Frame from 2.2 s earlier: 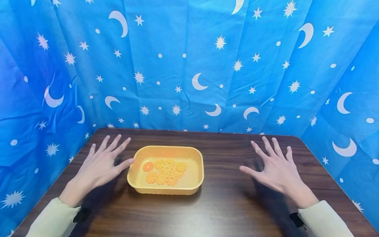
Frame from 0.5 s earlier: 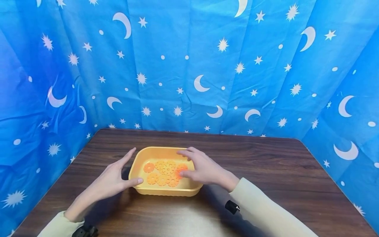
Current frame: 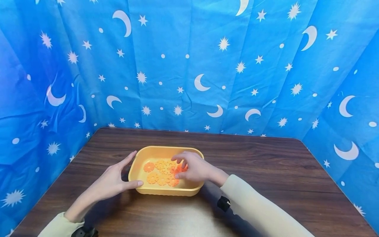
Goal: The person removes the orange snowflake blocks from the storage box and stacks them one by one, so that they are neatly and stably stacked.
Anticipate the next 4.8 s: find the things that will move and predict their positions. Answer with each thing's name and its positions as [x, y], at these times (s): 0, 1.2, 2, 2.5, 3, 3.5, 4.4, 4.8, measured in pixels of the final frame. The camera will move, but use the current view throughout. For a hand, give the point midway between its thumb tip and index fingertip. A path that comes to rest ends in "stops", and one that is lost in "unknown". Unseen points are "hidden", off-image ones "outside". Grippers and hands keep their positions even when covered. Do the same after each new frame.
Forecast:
orange snowflake block: [172, 180] [172, 180] [172, 180] [173, 180] [173, 179] [172, 178] [174, 170] [181, 166]
right hand: [176, 168] [175, 177] [176, 180] [177, 179] [176, 180] [175, 179] [179, 170] [186, 166]

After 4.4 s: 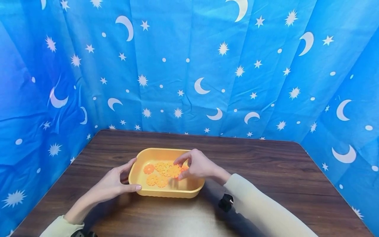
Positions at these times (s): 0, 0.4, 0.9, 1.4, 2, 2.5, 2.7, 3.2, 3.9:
orange snowflake block: [174, 171] [181, 168] [196, 166] [211, 166] [229, 172] [233, 175] [233, 176] stops
right hand: [178, 171] [185, 168] [199, 166] [215, 167] [232, 172] [236, 176] stops

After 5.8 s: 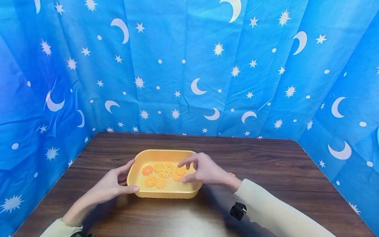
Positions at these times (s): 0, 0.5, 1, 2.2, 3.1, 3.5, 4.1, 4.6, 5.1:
right hand: [182, 174] [173, 173] [172, 172] [169, 172] stops

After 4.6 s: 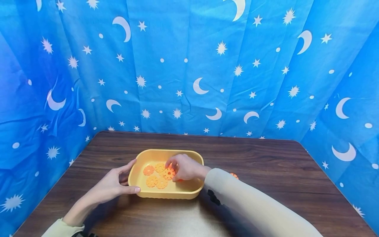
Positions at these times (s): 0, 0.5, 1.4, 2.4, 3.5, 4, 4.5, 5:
orange snowflake block: [169, 174] [169, 173] [169, 171] [181, 170] [202, 168] [214, 169] [226, 171] [233, 175]
right hand: [171, 174] [170, 174] [172, 172] [183, 172] [204, 170] [217, 170] [229, 171] [235, 175]

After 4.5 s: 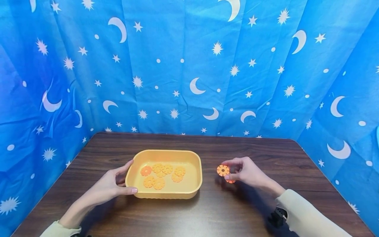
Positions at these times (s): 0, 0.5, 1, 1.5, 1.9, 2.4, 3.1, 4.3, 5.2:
orange snowflake block: [223, 170] [230, 174] [231, 175] stops
right hand: [226, 170] [232, 174] [234, 175] [232, 176] [232, 178] [233, 178] [233, 178] [210, 172] [177, 174]

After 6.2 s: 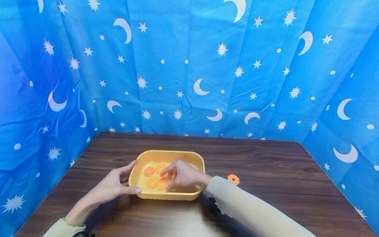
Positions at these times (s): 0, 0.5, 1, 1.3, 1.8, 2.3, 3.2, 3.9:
orange snowflake block: [162, 186] [162, 186] [162, 186] [163, 185] [164, 184] [164, 184] [163, 181] [168, 178]
right hand: [166, 183] [165, 184] [164, 186] [166, 186] [167, 184] [166, 186] [165, 180] [171, 177]

